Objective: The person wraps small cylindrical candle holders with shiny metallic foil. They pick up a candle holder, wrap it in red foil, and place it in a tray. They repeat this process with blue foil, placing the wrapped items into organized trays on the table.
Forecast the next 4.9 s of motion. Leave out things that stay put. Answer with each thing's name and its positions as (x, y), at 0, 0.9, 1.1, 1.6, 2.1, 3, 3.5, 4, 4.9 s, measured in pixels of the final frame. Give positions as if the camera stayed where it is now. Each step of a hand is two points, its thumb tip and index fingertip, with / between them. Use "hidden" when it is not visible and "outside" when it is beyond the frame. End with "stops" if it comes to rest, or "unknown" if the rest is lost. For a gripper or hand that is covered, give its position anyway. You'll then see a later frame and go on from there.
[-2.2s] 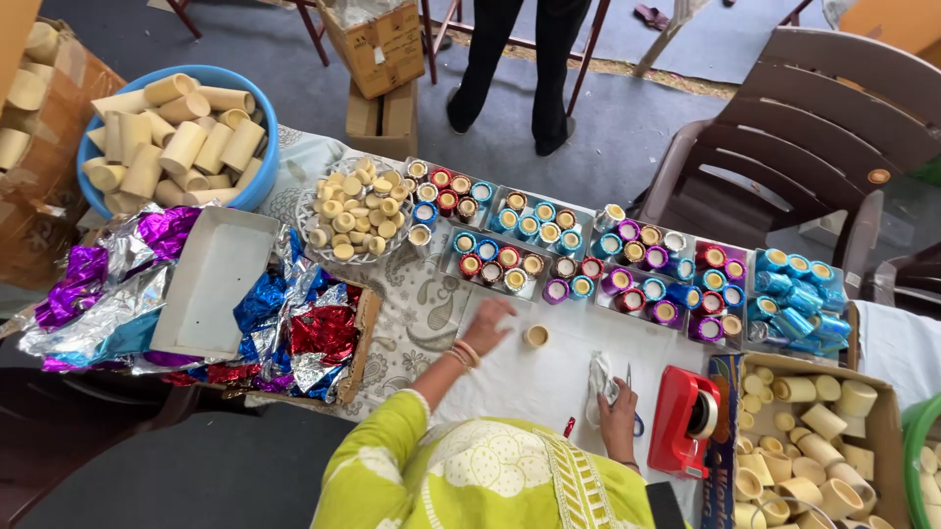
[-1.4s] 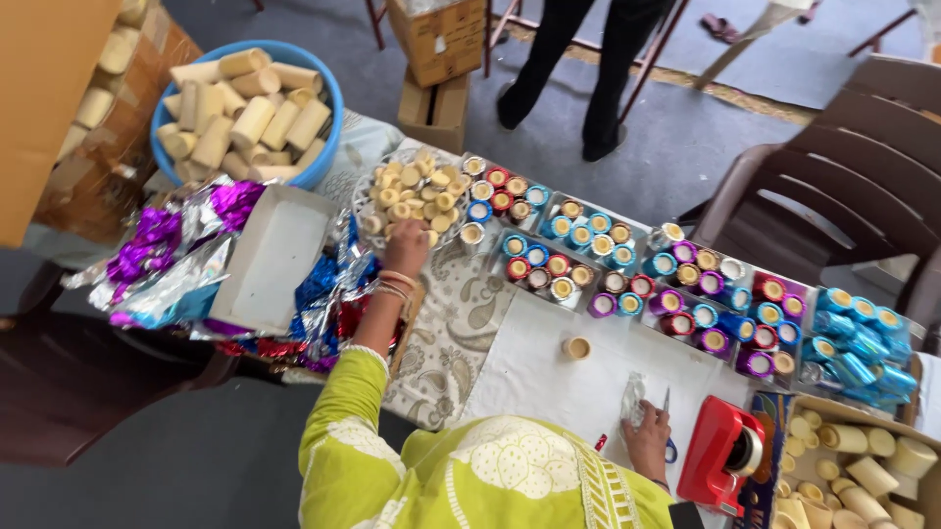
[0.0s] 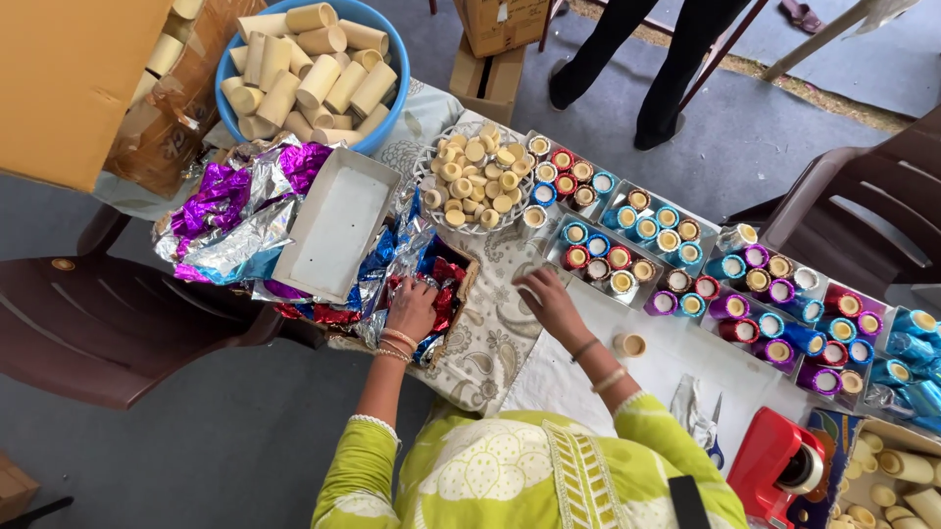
red metallic foil sheet: (443, 289) (432, 265) (435, 275) (448, 273) (447, 303) (599, 316) (705, 364) (739, 407) (778, 426)
left hand: (429, 308)/(434, 292) (426, 326)/(421, 318) (421, 331)/(419, 324) (414, 319)/(407, 304) (426, 333)/(426, 314) (437, 295)/(443, 271) (430, 284)/(434, 263) (429, 303)/(436, 285) (606, 367)/(598, 359)
right hand: (519, 293)/(515, 284) (454, 268)/(463, 245) (447, 290)/(446, 273) (483, 278)/(478, 267) (487, 344)/(477, 342) (588, 338)/(583, 327) (640, 370)/(642, 354) (651, 396)/(650, 381) (660, 382)/(651, 380)

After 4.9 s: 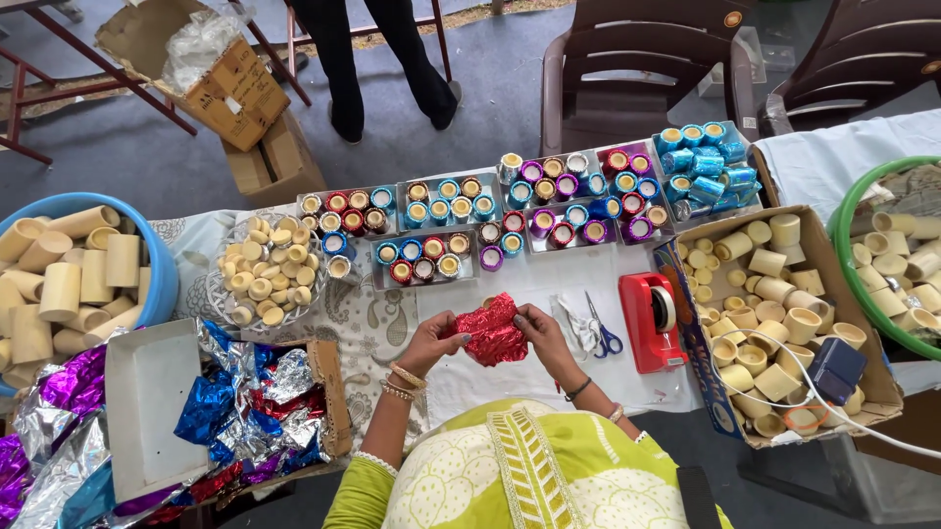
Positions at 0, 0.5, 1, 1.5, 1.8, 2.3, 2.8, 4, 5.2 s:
red metallic foil sheet: (491, 331) (485, 326) (488, 314) (480, 322) (470, 320) (462, 321) (482, 342) (482, 335) (481, 344)
left hand: (469, 338)/(461, 337) (446, 328)/(436, 314) (461, 338)/(444, 316) (455, 336)/(428, 309) (440, 332)/(411, 307) (439, 331)/(404, 302) (456, 363)/(449, 314) (464, 348)/(466, 341) (480, 373)/(477, 336)
right hand: (517, 317)/(510, 320) (531, 300)/(526, 303) (537, 300)/(531, 300) (526, 304)/(526, 297) (531, 305)/(534, 294) (493, 340)/(495, 332) (504, 323)/(504, 325) (513, 307)/(510, 300) (494, 359)/(482, 344)

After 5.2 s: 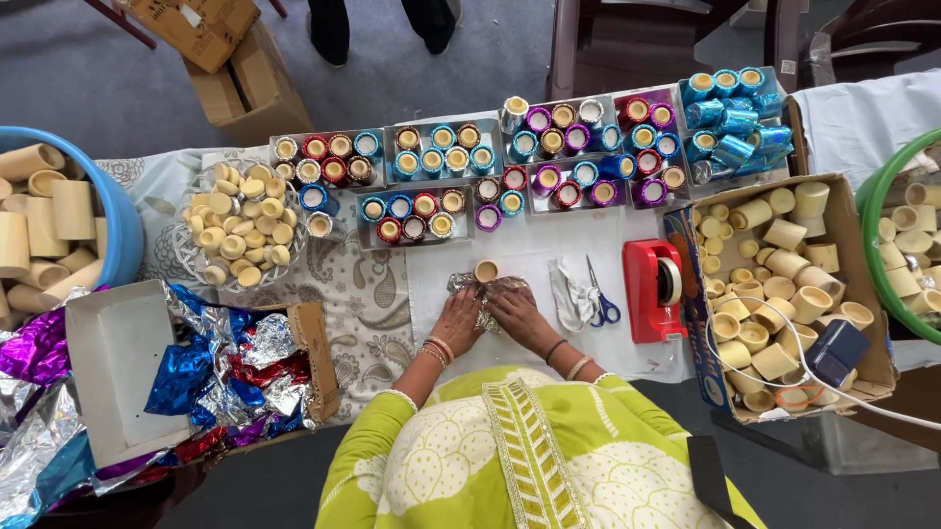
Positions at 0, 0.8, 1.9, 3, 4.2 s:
red metallic foil sheet: (485, 301) (501, 315) (512, 288) (495, 295) (505, 297)
small wooden cylindrical candle holder: (487, 273) (490, 274) (502, 294) (493, 289) (506, 284)
left hand: (482, 330)/(481, 293) (480, 321)/(492, 305) (496, 316)/(495, 286) (489, 311)/(489, 292) (494, 292)/(500, 287)
right hand: (498, 318)/(486, 302) (485, 288)/(486, 256) (500, 297)/(507, 281) (503, 318)/(493, 303) (519, 310)/(507, 297)

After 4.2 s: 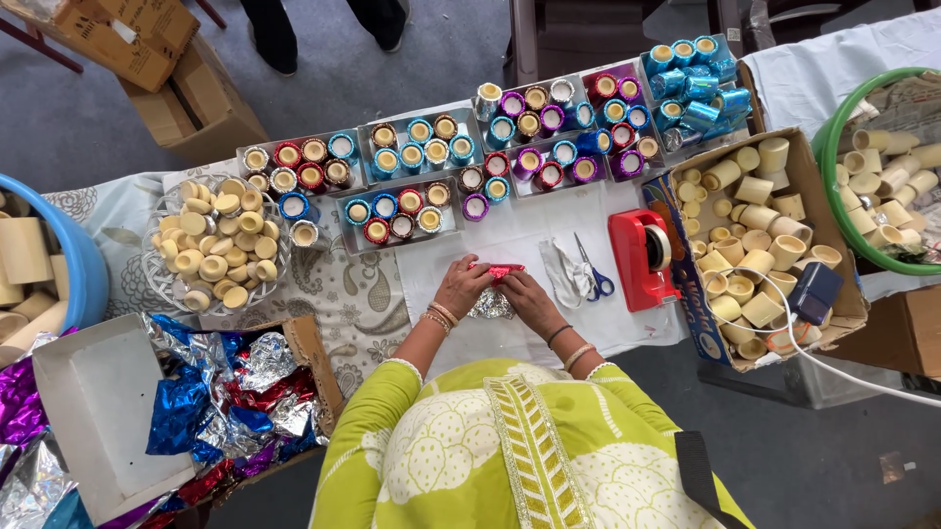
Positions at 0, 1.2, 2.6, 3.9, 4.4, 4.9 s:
left hand: (485, 281)/(490, 276) (487, 282)/(489, 271) (494, 293)/(496, 278) (462, 292)/(456, 284) (448, 286)/(450, 288) (451, 275)/(449, 267)
right hand: (511, 296)/(498, 284) (496, 279)/(496, 271) (500, 261)/(501, 254) (501, 287)/(491, 268) stops

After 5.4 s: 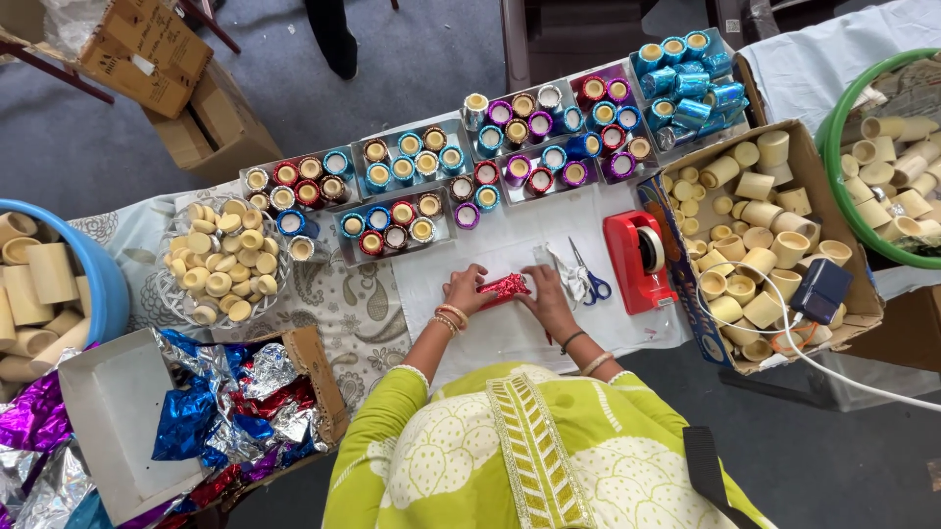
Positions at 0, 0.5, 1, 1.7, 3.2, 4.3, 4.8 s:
left hand: (495, 296)/(485, 277) (497, 308)/(490, 293) (499, 299)/(489, 271) (500, 299)/(488, 277) (486, 288)/(487, 269) stops
right hand: (515, 295)/(523, 270) (517, 301)/(525, 292) (502, 292)/(502, 265) (498, 289)/(504, 271) stops

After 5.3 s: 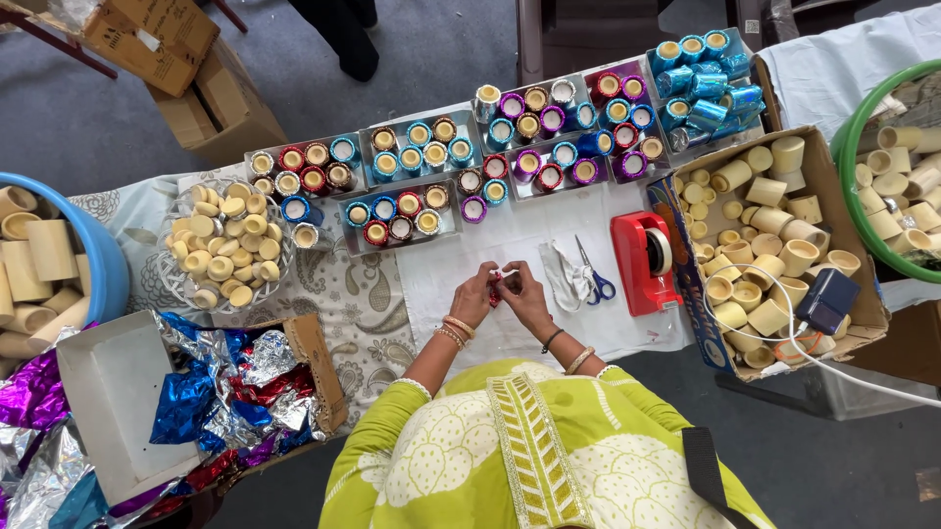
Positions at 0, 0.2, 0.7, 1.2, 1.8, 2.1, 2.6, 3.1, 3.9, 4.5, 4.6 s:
left hand: (487, 286)/(495, 265) (487, 288)/(493, 264) (480, 282)/(487, 265) (485, 283)/(481, 264) (490, 286)/(489, 275) (489, 285)/(487, 280) (482, 286)/(485, 276) (483, 297)/(489, 287) (472, 310)/(491, 284) stops
right hand: (499, 285)/(506, 269) (504, 285)/(501, 268) (513, 277)/(511, 268) (495, 296)/(498, 269) (497, 285)/(493, 277) (498, 290)/(495, 284) (511, 305)/(491, 287) (500, 301)/(496, 277) (512, 301)/(495, 287) stops

